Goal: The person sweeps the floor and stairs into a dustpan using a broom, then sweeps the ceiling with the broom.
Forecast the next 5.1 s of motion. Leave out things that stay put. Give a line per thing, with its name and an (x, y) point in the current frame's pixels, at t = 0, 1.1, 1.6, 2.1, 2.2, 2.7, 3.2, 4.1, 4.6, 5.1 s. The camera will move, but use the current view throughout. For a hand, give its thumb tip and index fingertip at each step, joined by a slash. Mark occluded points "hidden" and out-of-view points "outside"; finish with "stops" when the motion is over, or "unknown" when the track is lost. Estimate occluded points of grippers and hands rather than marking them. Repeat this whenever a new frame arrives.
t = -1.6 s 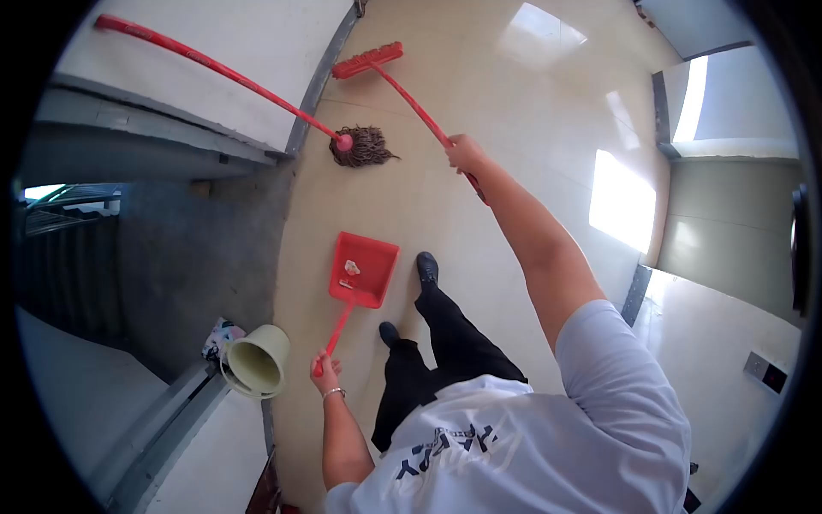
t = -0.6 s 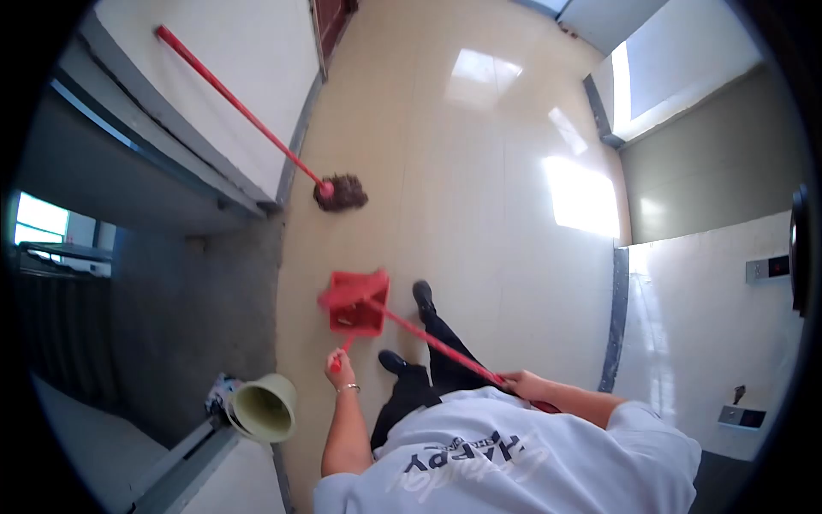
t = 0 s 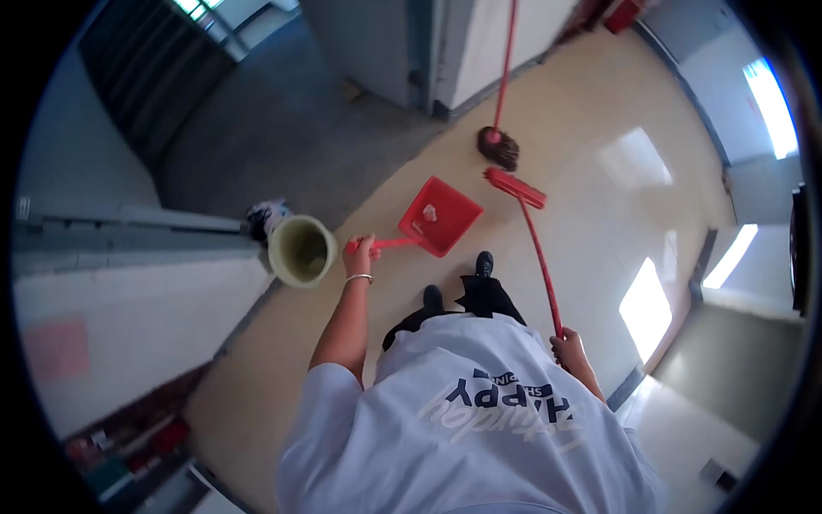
red broom: (537, 247) (396, 108) (369, 107) (266, 59) (246, 58) (217, 30) (243, 25) (189, 49) (167, 105) (182, 55)
red long-handled dustpan: (433, 222) (281, 114) (202, 101) (172, 103) (170, 103) (185, 79) (189, 51) (186, 92) (186, 102) (181, 101)
left hand: (367, 238)/(367, 242) (226, 180)/(233, 183) (158, 159)/(164, 161) (142, 164)/(147, 164) (139, 164)/(144, 164) (147, 112)/(150, 114) (151, 56)/(157, 62) (170, 131)/(174, 132) (175, 121)/(179, 123) (170, 112)/(175, 114)
right hand: (552, 338)/(552, 335) (485, 134)/(489, 135) (456, 84)/(461, 80) (268, 29)/(268, 31) (245, 35)/(245, 36) (228, 5)/(228, 6) (260, 3)/outside (226, 5)/(230, 6) (191, 70)/(192, 74) outside

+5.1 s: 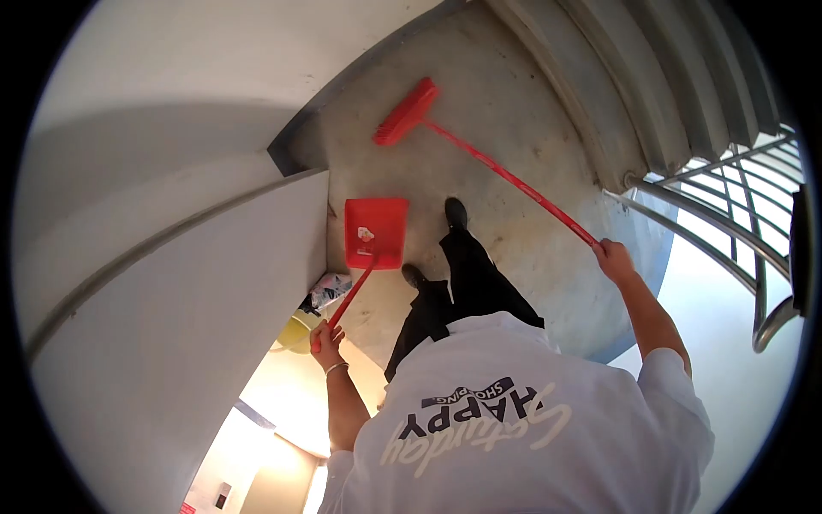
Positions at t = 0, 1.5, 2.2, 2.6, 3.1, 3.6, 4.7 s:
red broom: (495, 167) (499, 166) (489, 121) (519, 81) (523, 53) (528, 42) (534, 64)
red long-handled dustpan: (374, 244) (375, 222) (382, 192) (379, 160) (395, 127) (402, 110) (404, 112)
left hand: (323, 326)/(324, 323) (319, 294)/(318, 294) (319, 252)/(318, 252) (318, 213)/(317, 213) (328, 172)/(327, 172) (341, 149)/(338, 150) (341, 168)/(343, 171)
right hand: (595, 244)/(601, 250) (592, 233)/(596, 235) (560, 149)/(571, 150) (589, 129)/(599, 135) (592, 88)/(603, 100) (599, 82)/(609, 93) (598, 123)/(606, 141)

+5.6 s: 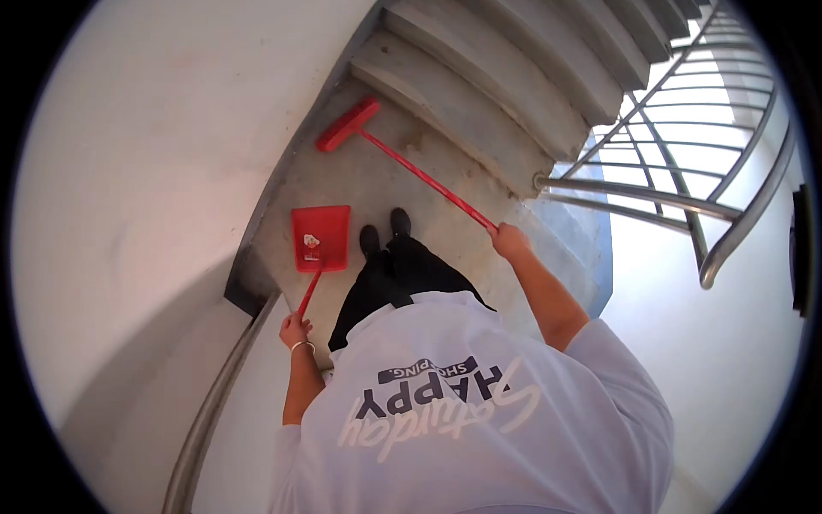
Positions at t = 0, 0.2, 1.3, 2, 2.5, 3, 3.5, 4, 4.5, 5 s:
red broom: (414, 170) (437, 184) (499, 261) (456, 150) (449, 105) (447, 94) (454, 85) (481, 92) (496, 60) (496, 102)
red long-handled dustpan: (320, 247) (320, 247) (326, 265) (320, 260) (310, 244) (310, 245) (313, 246) (316, 244) (321, 246) (318, 251)
left hand: (295, 312)/(297, 312) (296, 312)/(297, 312) (275, 307)/(275, 306) (287, 310)/(284, 309) (286, 313)/(284, 311) (286, 313)/(285, 312) (290, 316)/(289, 314) (295, 314)/(292, 311) stops
right hand: (493, 231)/(504, 238) (503, 251)/(512, 261) (560, 325)/(567, 334) (556, 201)/(569, 198) (558, 143)/(563, 143) (564, 130)/(567, 125) (567, 107)/(571, 107) (591, 115)/(594, 113) (609, 125)/(611, 117) (591, 206)/(593, 195)

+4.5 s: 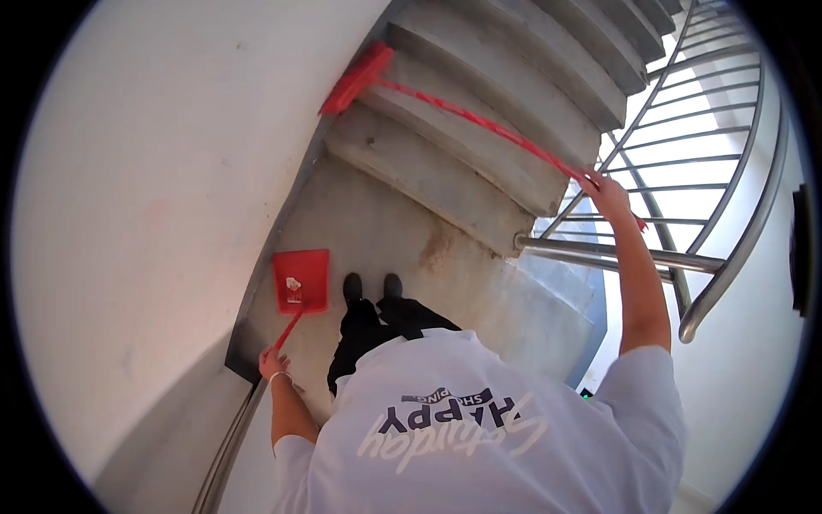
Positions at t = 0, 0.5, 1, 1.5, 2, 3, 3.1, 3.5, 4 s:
red broom: (475, 118) (473, 160) (437, 198) (427, 189) (432, 156) (439, 201) (450, 216) (437, 217) (462, 299)
right hand: (583, 182)/(586, 173) (562, 263)/(566, 252) (483, 279)/(484, 264) (527, 236)/(535, 232) (523, 193)/(517, 179) (508, 278)/(507, 261) (521, 302)/(521, 283) (494, 298)/(496, 282) (493, 398)/(501, 383)

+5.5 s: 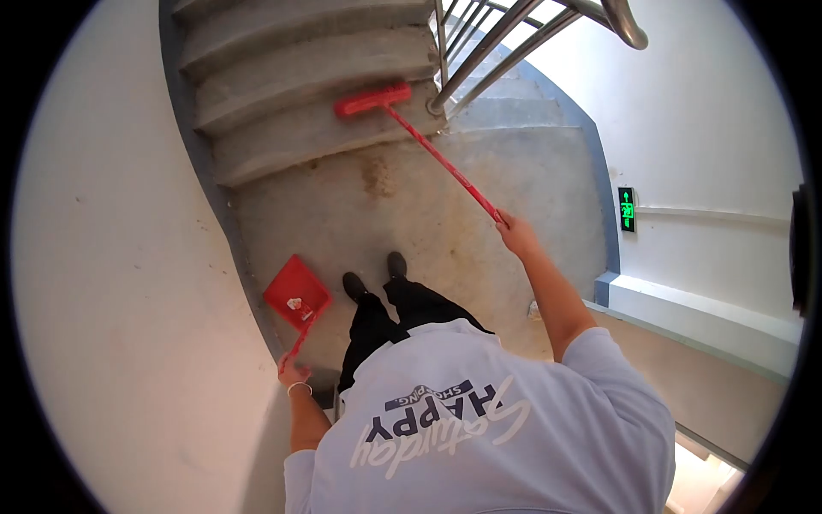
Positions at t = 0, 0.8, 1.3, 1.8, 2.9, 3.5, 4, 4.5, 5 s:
red broom: (434, 153) (455, 140) (449, 141) (435, 140) (459, 188) (432, 189) (417, 194) (312, 180) (380, 204)
red long-handled dustpan: (298, 298) (303, 290) (302, 288) (296, 294) (295, 299) (294, 300) (289, 303) (284, 305) (280, 309)
right hand: (498, 225)/(499, 210) (495, 212)/(499, 200) (486, 216)/(489, 204) (477, 213)/(478, 194) (481, 260)/(486, 246) (465, 268)/(468, 251) (471, 281)/(473, 260) (389, 238)/(382, 220) (472, 274)/(466, 253)

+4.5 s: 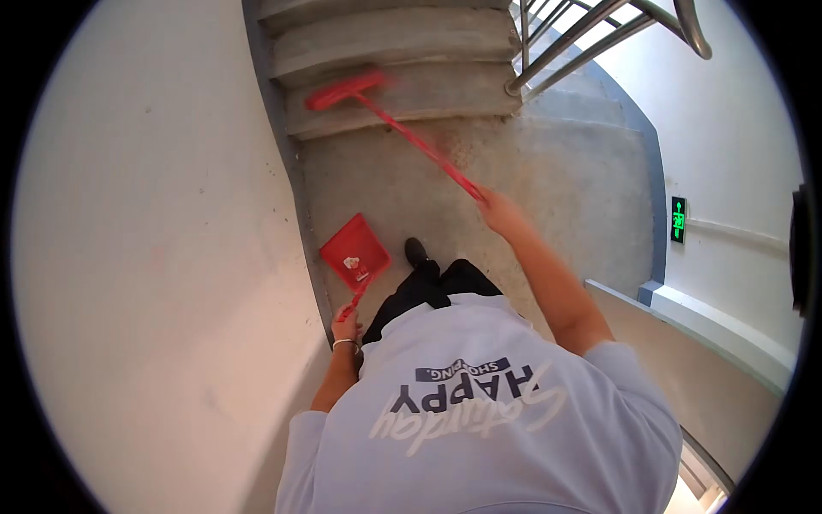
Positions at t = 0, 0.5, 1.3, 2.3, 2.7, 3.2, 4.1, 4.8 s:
red broom: (411, 136) (469, 169) (387, 155) (443, 172) (443, 188) (487, 184) (559, 194) (545, 196)
red long-handled dustpan: (356, 257) (351, 260) (351, 254) (340, 244) (353, 247) (358, 250) (376, 247) (375, 245)
right hand: (479, 201)/(474, 183) (547, 247)/(544, 227) (436, 150)/(430, 147) (520, 205)/(516, 194) (509, 223)/(504, 210) (551, 251)/(549, 238) (552, 236)/(553, 230) (543, 243)/(547, 232)

